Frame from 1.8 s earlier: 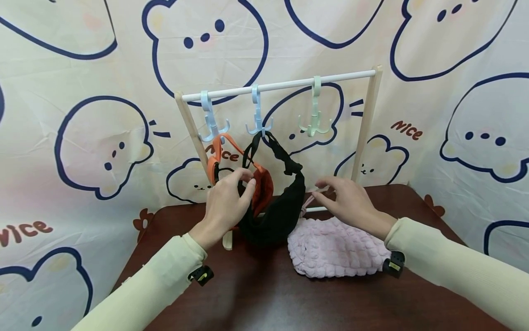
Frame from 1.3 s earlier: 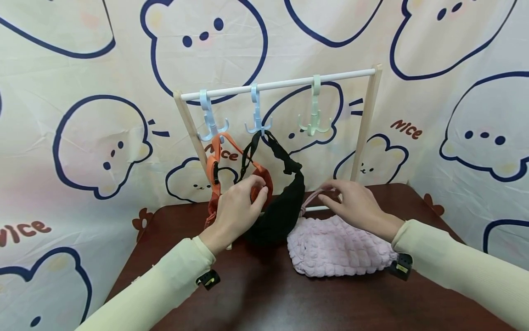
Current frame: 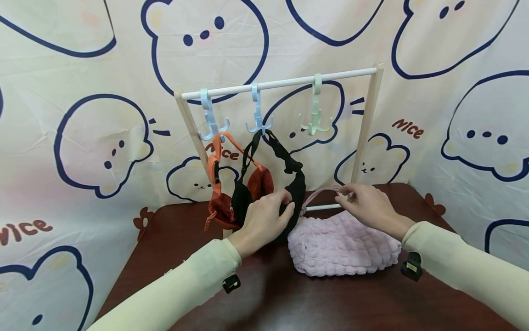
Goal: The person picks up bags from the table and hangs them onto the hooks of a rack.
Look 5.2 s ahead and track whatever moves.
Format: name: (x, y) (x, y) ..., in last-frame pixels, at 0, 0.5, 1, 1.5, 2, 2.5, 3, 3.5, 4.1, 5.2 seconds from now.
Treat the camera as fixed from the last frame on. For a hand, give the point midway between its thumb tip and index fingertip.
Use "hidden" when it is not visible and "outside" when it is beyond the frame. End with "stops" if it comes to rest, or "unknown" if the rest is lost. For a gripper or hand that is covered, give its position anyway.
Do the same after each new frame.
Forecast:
left hand: (287, 203) (294, 211) (296, 212) (298, 216) (298, 218) (300, 220) (302, 223) (302, 223) (301, 221) (298, 213)
right hand: (332, 196) (340, 198) (345, 199) (350, 198) (352, 198) (355, 201) (355, 202) (353, 202) stops

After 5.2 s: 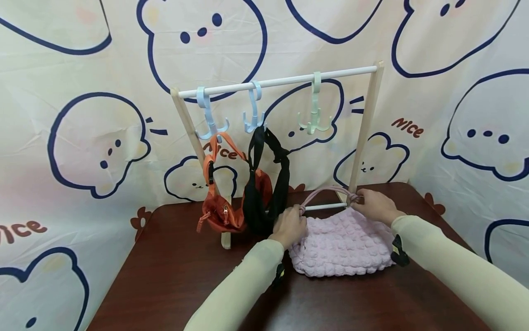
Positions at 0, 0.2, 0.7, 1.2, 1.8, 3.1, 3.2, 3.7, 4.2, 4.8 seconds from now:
pink quilted handbag: (341, 244) (341, 244) (341, 244) (340, 245) (340, 254) (335, 276) (334, 279) (333, 284) stops
left hand: (297, 213) (297, 214) (300, 212) (301, 214) (297, 219) (284, 237) (281, 241) (275, 245) (280, 248) (279, 251)
right hand: (349, 202) (349, 202) (348, 202) (347, 203) (348, 208) (344, 227) (343, 229) (342, 234) (342, 240) (341, 242)

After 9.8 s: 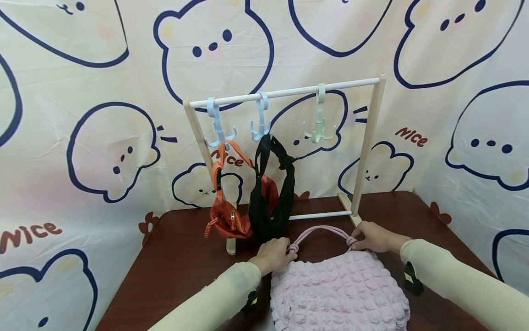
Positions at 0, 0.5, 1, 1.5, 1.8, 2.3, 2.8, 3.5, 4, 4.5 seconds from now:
pink quilted handbag: (338, 294) (339, 292) (341, 289) (342, 285) (343, 283) (343, 279) (343, 276) (341, 267) (340, 259) (336, 254)
left hand: (287, 255) (289, 250) (290, 248) (291, 240) (292, 238) (292, 231) (292, 228) (292, 220) (291, 214) (290, 211)
right hand: (345, 248) (346, 245) (347, 238) (350, 230) (351, 227) (353, 221) (353, 218) (355, 211) (356, 208) (357, 204)

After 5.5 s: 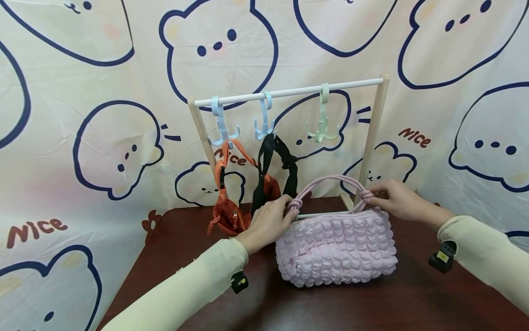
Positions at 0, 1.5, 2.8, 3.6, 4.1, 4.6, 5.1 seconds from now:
pink quilted handbag: (336, 248) (333, 243) (332, 232) (331, 228) (331, 227) stops
left hand: (291, 208) (290, 204) (290, 199) (288, 197) (288, 195) stops
right hand: (359, 202) (358, 199) (359, 190) (358, 186) (359, 182) stops

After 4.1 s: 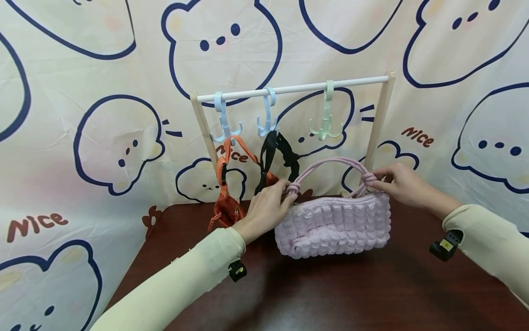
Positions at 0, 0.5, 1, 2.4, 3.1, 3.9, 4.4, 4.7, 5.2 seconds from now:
pink quilted handbag: (333, 225) (332, 223) (332, 222) (332, 218) (331, 217) (329, 213) (330, 211) stops
left hand: (290, 193) (290, 191) (288, 190) (287, 187) (288, 183) (286, 179) (285, 178) (287, 175) (287, 172)
right hand: (361, 181) (361, 180) (360, 179) (360, 175) (360, 172) (358, 167) (356, 165) (356, 163) (357, 160)

